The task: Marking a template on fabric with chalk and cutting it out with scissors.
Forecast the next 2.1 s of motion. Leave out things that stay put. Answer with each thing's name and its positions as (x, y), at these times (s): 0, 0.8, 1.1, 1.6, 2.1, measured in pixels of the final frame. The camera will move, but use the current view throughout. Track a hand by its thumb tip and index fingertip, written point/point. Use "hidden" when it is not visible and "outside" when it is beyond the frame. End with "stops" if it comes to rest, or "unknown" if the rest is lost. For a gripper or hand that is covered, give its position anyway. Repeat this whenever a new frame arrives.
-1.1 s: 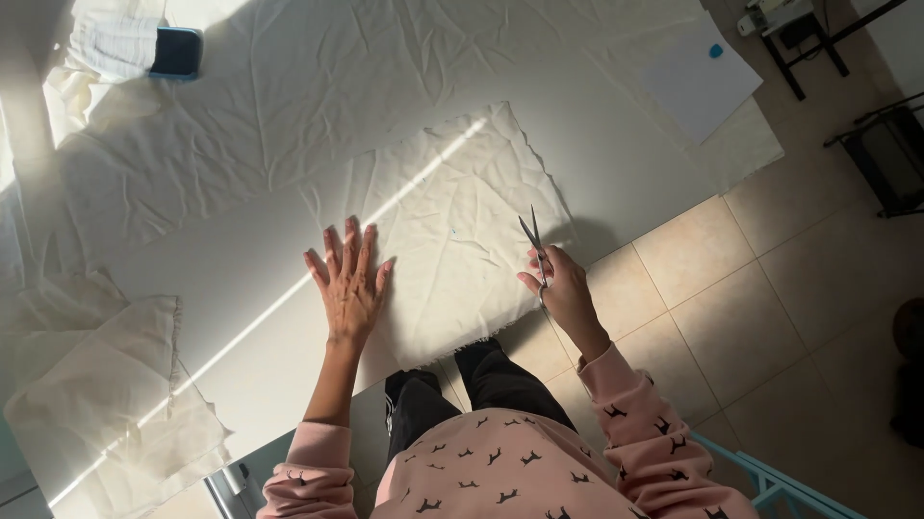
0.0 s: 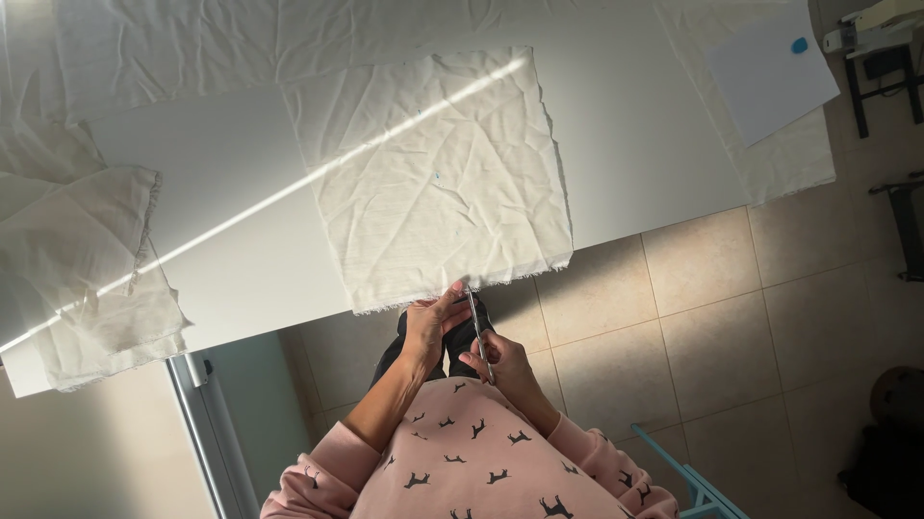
right hand: (462, 356)/(473, 359) (459, 344)/(473, 356) stops

